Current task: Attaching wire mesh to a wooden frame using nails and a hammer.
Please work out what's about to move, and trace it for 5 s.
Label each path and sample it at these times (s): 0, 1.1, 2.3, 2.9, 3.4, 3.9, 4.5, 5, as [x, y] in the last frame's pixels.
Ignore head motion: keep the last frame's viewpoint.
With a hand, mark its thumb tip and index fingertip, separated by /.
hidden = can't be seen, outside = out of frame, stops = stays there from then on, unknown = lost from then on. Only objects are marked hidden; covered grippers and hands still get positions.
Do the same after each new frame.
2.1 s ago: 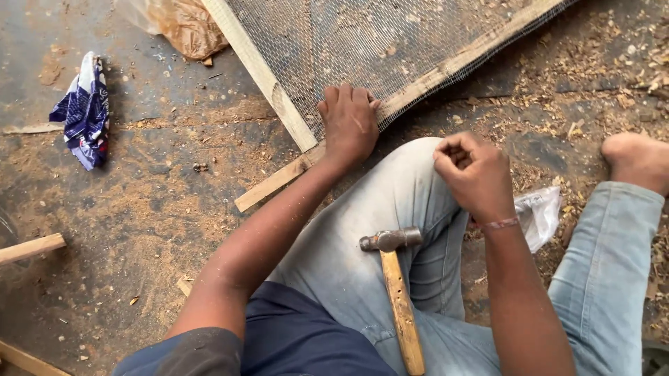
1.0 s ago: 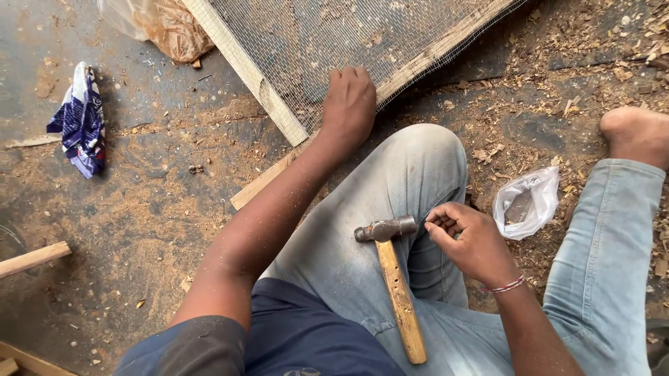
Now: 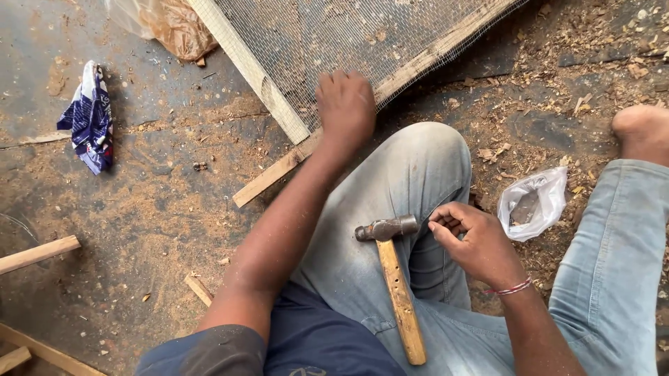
hammer with wooden handle: [395, 278] [440, 268] [406, 109] [420, 60] [409, 84] [420, 52] [403, 124] [408, 128]
small metal nail: [428, 220] [361, 97] [365, 90] hidden hidden hidden hidden hidden
left hand: [355, 93]/[356, 92] [362, 96]/[362, 94] [349, 99]/[362, 96] [352, 103]/[366, 100] [348, 109]/[364, 98] [347, 103]/[337, 88] [334, 109]/[338, 96] [337, 110]/[340, 96]
right hand: [433, 228]/[435, 221] [418, 279]/[416, 247] [401, 150]/[415, 99] [401, 130]/[415, 62] [396, 135]/[406, 74] [393, 126]/[410, 55] [408, 145]/[407, 96] [405, 148]/[405, 102]

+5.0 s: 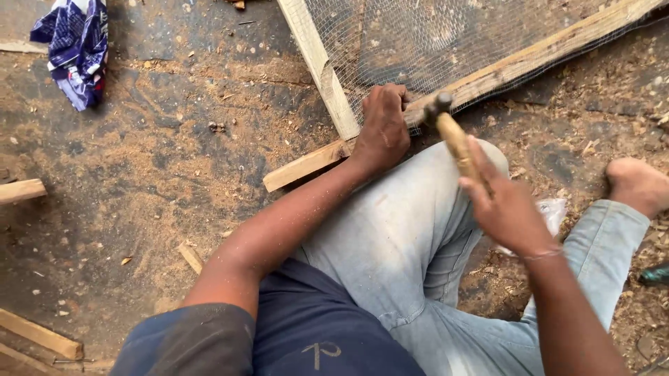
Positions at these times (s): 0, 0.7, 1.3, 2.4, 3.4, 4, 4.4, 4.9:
hammer with wooden handle: [462, 153] [504, 218] [417, 283] stops
wooden frame with wire mesh: [437, 37] [437, 37] [417, 64] [465, 55] [482, 35] [481, 52] stops
small metal nail: hidden hidden hidden hidden [445, 153] [394, 131] [387, 132] [383, 137]
left hand: [390, 112]/[404, 100] [397, 127]/[402, 117] [302, 186]/[301, 173] [387, 160]/[395, 127] [385, 159]/[389, 142] [389, 160]/[393, 148] [392, 164]/[394, 152] [394, 166]/[392, 154]
right hand: [469, 176]/[480, 131] [492, 254]/[519, 217] [506, 305]/[506, 293] [508, 258]/[506, 249] [457, 160]/[458, 152] [399, 122]/[400, 117] [394, 119]/[396, 118] [390, 130]/[394, 127]

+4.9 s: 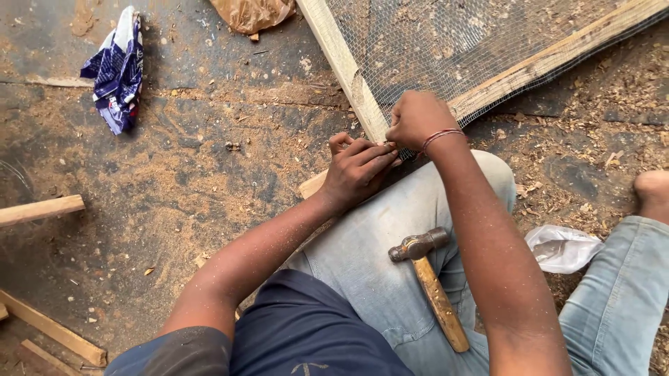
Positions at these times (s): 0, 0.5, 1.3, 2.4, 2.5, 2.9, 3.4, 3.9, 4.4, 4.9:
hammer with wooden handle: [432, 287] [432, 287] [432, 287] [456, 257] [464, 202] [434, 180] [427, 187] [432, 186] stops
small metal nail: [388, 142] [386, 141] [393, 136] [399, 137] [400, 135] [401, 138] hidden hidden hidden hidden
left hand: [396, 166]/[394, 155] [381, 147]/[385, 128] [391, 136]/[388, 129] [396, 141]/[397, 134] [394, 141]/[397, 134] [396, 144]/[399, 135] [395, 143]/[400, 134] [395, 142]/[401, 133] [393, 143]/[377, 119] [392, 139]/[376, 119]
right hand: [394, 136]/[399, 132] [394, 138]/[405, 138] [399, 144]/[400, 137] [443, 284]/[441, 262] [439, 242]/[439, 217] [416, 208]/[455, 172] [409, 214]/[451, 181] [409, 216]/[454, 182] [408, 215]/[451, 178] [415, 213]/[461, 174]

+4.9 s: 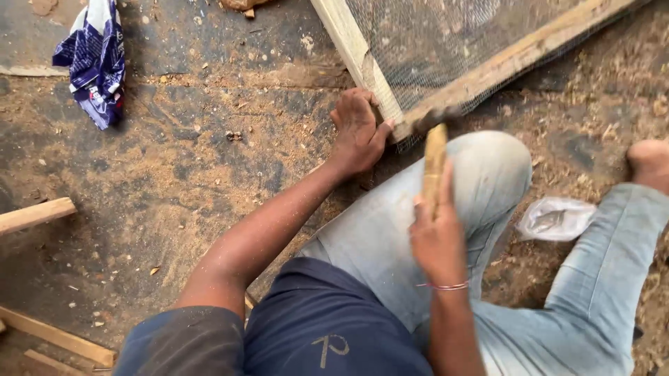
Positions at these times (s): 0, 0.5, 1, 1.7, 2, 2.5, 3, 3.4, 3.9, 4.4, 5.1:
hammer with wooden handle: [434, 169] [457, 156] [467, 173] [436, 298] [437, 322] stops
wooden frame with wire mesh: [447, 38] [447, 38] [447, 38] [462, 18] [497, 10] [653, 62] [646, 67] [631, 74] [597, 63] outside outside
small clear plastic bag of nails: [555, 218] [555, 218] [555, 218] [555, 218] [555, 218] [555, 218] [555, 218] [555, 218] [555, 218] [555, 218] [514, 235]
left hand: [387, 128]/[371, 107] [386, 125]/[369, 105] [377, 130]/[361, 109] [348, 189]/[339, 160] [378, 213]/[359, 179] [485, 261]/[465, 259] [254, 50]/outside [258, 106]/[248, 106] [227, 175]/[219, 181] [275, 119]/[266, 121] [297, 130]/[274, 81]
right hand: [418, 201]/[461, 161] [442, 193]/[471, 148] [448, 203]/[484, 164] [436, 338]/[449, 302] [462, 330]/[500, 285] [492, 286]/[481, 254] [489, 308]/[494, 291] [491, 316]/[495, 304] [523, 339]/[526, 316] [580, 233]/[580, 219] [502, 234]/[557, 215]

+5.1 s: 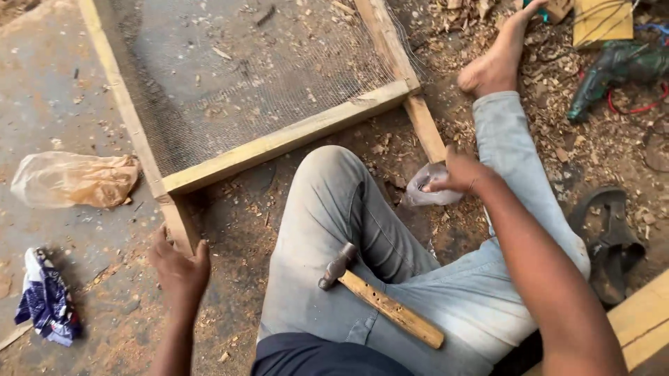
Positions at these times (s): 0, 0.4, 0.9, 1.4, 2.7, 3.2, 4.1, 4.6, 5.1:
wooden frame with wire mesh: [251, 61] [273, 63] [273, 63] [272, 56] [268, 41] [261, 57] [260, 67] stops
small clear plastic bag of nails: [431, 186] [432, 194] [429, 206] [443, 206] stops
small metal nail: hidden hidden hidden hidden hidden [429, 138] [382, 110] [380, 113] [375, 112]
left hand: [202, 244]/[160, 228] [369, 188]/[372, 159] [348, 105]/[339, 75] [347, 116]/[337, 110] [339, 137]/[334, 117] [375, 125]/[371, 111] [382, 123]/[365, 121] [383, 121]/[376, 110] [370, 120]/[376, 110]
right hand: [428, 191]/[453, 146] [444, 200]/[428, 191] [430, 198]/[424, 196] [435, 206]/[432, 206] [419, 166]/[417, 164] [433, 140]/[429, 137] [385, 107]/[387, 104] stops

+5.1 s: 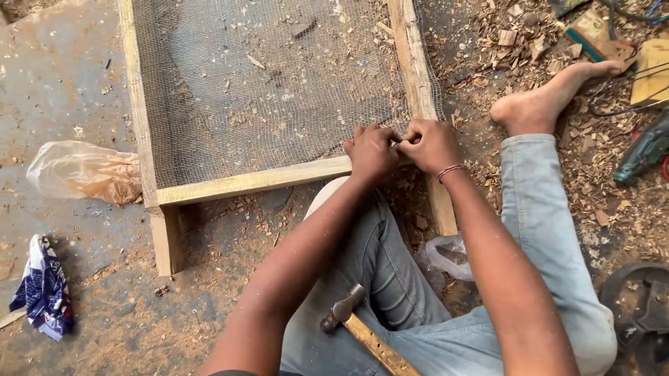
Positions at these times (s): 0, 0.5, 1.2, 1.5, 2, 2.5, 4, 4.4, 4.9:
hammer with wooden handle: [373, 343] [373, 343] [373, 343] [382, 357] [473, 173] [472, 141] [483, 131] [503, 163] [514, 171]
left hand: [389, 152]/[397, 142] [398, 152]/[398, 144] [406, 151]/[402, 145] [407, 154]/[402, 149] [394, 158]/[407, 145] [391, 154]/[402, 143] [381, 178]/[386, 122] [383, 176]/[381, 128] [382, 178]/[381, 128]
right hand: [404, 142]/[411, 141] [406, 148]/[410, 140] [431, 242]/[432, 231] outside/[391, 351] [460, 190]/[464, 167] [459, 135]/[454, 113] [476, 129]/[473, 102] [514, 80]/[511, 62] [563, 135]/[553, 118]

